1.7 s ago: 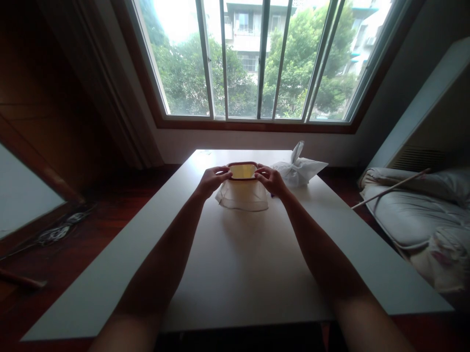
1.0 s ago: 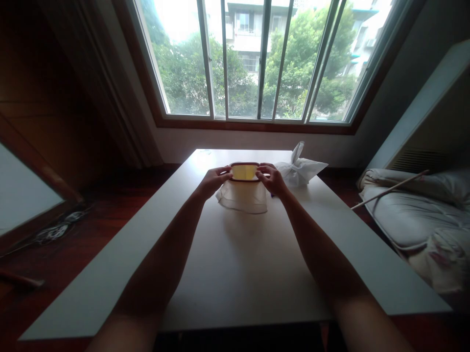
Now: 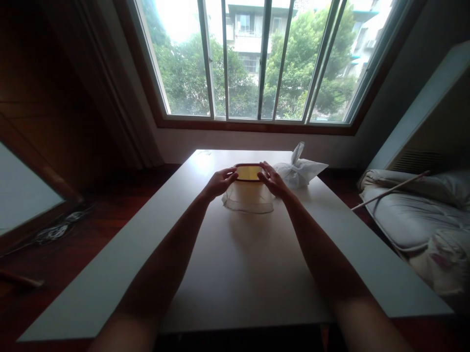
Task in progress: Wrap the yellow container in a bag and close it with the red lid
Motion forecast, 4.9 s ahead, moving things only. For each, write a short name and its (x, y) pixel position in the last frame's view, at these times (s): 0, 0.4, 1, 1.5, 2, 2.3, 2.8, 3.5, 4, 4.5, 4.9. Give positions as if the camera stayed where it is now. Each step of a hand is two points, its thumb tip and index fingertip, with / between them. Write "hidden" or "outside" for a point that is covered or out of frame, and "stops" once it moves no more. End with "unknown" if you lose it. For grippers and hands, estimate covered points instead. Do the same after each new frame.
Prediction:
red ring-shaped lid: (248, 173) (248, 172) (250, 171) (249, 172) (248, 172) (248, 171) (250, 169) (246, 163) (247, 171) stops
left hand: (239, 175)/(238, 169) (238, 174)/(236, 169) (237, 174)/(237, 170) (236, 174)/(237, 170) (237, 176)/(235, 172) (238, 176)/(234, 173) (245, 182)/(238, 170) (232, 168)/(232, 160) (245, 182)/(238, 171) (245, 185)/(236, 177) (244, 187)/(235, 178)
right hand: (257, 174)/(258, 164) (256, 179)/(256, 166) (252, 185)/(256, 166) (253, 184)/(257, 165) (263, 168)/(256, 163) (262, 169)/(257, 163) (266, 164)/(263, 162) (259, 173)/(259, 170) (256, 179)/(258, 179) (260, 171)/(256, 171) (260, 173)/(256, 173)

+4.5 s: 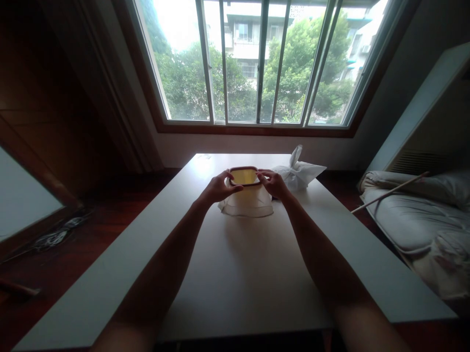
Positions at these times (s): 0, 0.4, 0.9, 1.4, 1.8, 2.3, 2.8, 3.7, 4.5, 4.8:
yellow container: (246, 193) (246, 193) (246, 193) (246, 193) (247, 192) (256, 182) (263, 181) (275, 185) (317, 188) (319, 189)
red ring-shaped lid: (245, 176) (244, 178) (246, 178) (244, 177) (245, 176) (257, 169) (263, 168) (275, 172) (318, 172) (319, 174)
empty translucent plastic bag: (247, 202) (247, 202) (247, 202) (247, 202) (248, 202) (258, 191) (264, 189) (273, 193) (313, 195) (314, 197)
left hand: (243, 188)/(234, 180) (242, 190)/(234, 182) (241, 184)/(234, 181) (242, 183)/(235, 181) (243, 183)/(236, 180) (248, 190)/(243, 176) (260, 210)/(259, 190) (260, 200)/(261, 199) (259, 194)/(260, 194) (258, 194)/(258, 194)
right hand: (258, 175)/(254, 174) (258, 176)/(254, 177) (257, 177)/(253, 176) (253, 187)/(253, 185) (255, 186)/(252, 188) (265, 178)/(261, 175) (274, 176)/(269, 173) (266, 182)/(269, 179) (309, 182)/(312, 180) (313, 188)/(316, 185)

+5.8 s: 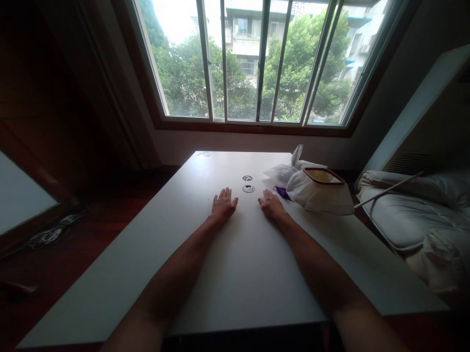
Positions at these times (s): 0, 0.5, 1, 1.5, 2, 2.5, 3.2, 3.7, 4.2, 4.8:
yellow container: (319, 189) (319, 189) (319, 189) (319, 189) (319, 189) (317, 188) (256, 190) (241, 188) (245, 190) (245, 190)
red ring-shaped lid: (323, 176) (323, 176) (323, 176) (323, 176) (323, 176) (322, 174) (257, 175) (282, 172) (281, 198) (281, 198)
empty translucent plastic bag: (321, 197) (321, 197) (321, 197) (321, 197) (321, 197) (312, 195) (255, 199) (245, 189) (248, 178) (282, 157)
left hand: (237, 198)/(233, 189) (238, 203)/(231, 194) (239, 203)/(231, 195) (240, 204)/(231, 195) (239, 203)/(235, 214) (238, 204)/(233, 216) (258, 210)/(239, 179) (237, 197)/(218, 175) (240, 151)/(237, 150) (285, 174)/(290, 152)
right hand: (259, 199)/(262, 192) (258, 201)/(263, 194) (258, 202)/(264, 194) (259, 204)/(264, 195) (262, 198)/(265, 204) (304, 178)/(310, 179) (249, 188)/(251, 190) (273, 178)/(273, 181) (261, 186)/(267, 168) (289, 158)/(285, 156)

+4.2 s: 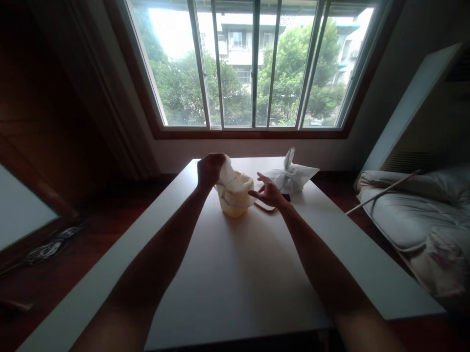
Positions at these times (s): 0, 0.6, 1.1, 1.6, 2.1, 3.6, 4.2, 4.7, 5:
red ring-shaped lid: (264, 204) (264, 204) (268, 201) (260, 200) (259, 196) (251, 210) stops
empty translucent plastic bag: (234, 185) (262, 164) (225, 176) (200, 185) (182, 191) (161, 194) stops
white plastic bag with contents: (292, 177) (292, 177) (292, 177) (292, 177) (292, 177) (280, 187) (247, 194) (260, 215) (256, 203)
left hand: (226, 159)/(224, 158) (269, 179)/(272, 158) unknown
right hand: (250, 192)/(256, 174) (270, 164)/(268, 162) (262, 194)/(262, 196) (262, 213)/(261, 211) (259, 204)/(258, 204) (290, 162)/(284, 160) (277, 167)/(279, 171) (263, 171)/(260, 170) (274, 171)/(272, 169)

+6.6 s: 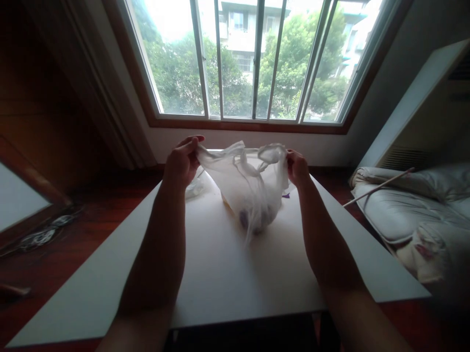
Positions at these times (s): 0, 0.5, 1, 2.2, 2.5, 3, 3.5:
white plastic bag with contents: (248, 188) (262, 179) (234, 122) (239, 163) (238, 168) (235, 169) (235, 178)
left hand: (201, 138)/(204, 142) (229, 158)/(222, 159) (201, 82)/(198, 84) (237, 160)/(238, 160) (231, 178)/(230, 155) (237, 163)/(237, 168) (225, 191)/(216, 176)
right hand: (284, 151)/(285, 158) (293, 134)/(287, 141) (270, 85)/(268, 94) (245, 162)/(239, 159) (249, 162)/(258, 165) (242, 168)/(237, 164) (249, 174)/(259, 180)

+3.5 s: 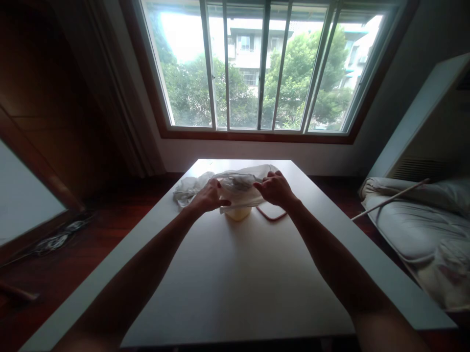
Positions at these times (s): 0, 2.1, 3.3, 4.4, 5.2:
red ring-shaped lid: (272, 210) (272, 210) (272, 210) (273, 171) (232, 186)
white plastic bag with contents: (240, 190) (247, 205) (242, 205) (241, 210) (239, 213)
left hand: (231, 203)/(222, 188) (233, 171)/(246, 182) unknown

